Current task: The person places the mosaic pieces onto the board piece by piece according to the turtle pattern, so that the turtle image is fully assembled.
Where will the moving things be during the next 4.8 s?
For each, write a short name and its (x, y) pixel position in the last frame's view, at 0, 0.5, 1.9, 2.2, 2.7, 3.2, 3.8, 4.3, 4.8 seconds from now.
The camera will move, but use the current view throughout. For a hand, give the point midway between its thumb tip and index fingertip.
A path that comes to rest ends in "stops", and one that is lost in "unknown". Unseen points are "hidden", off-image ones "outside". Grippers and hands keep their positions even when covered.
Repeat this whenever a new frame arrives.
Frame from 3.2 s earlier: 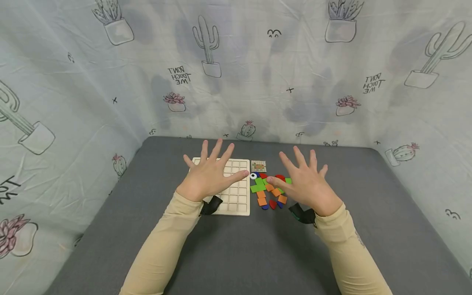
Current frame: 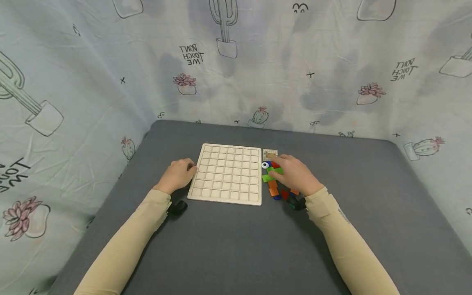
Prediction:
white eye tile: (265, 166) (265, 165) (256, 155) (236, 149) (215, 146) (209, 146) (205, 148) (205, 153) (206, 155)
right hand: (267, 166) (261, 166) (249, 158) (230, 151) (208, 148) (204, 147) (200, 151) (200, 154) (203, 149)

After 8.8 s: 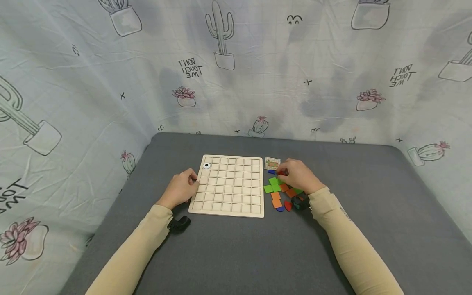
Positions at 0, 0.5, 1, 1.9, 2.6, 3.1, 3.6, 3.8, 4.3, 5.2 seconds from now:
red quarter-circle tile: (280, 172) (284, 173) (285, 173) (272, 172) (237, 164) (222, 163) (214, 162) (214, 163) (214, 164) (214, 166)
right hand: (276, 177) (280, 176) (281, 177) (266, 176) (231, 168) (216, 165) (209, 164) (209, 165) (209, 167) (213, 167)

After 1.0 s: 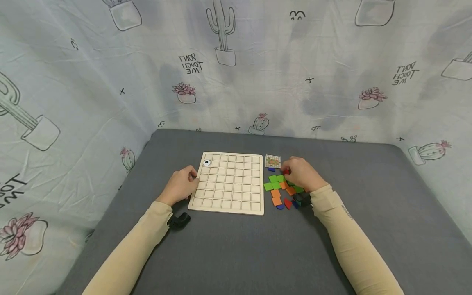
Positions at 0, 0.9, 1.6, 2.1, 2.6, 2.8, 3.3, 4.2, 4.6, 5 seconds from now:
red quarter-circle tile: (285, 171) (272, 170) (238, 162) (222, 160) (214, 159) (214, 160) (214, 162) stops
right hand: (281, 175) (266, 173) (232, 165) (216, 163) (209, 162) (209, 163) (209, 164) (213, 165) (220, 170) (230, 175)

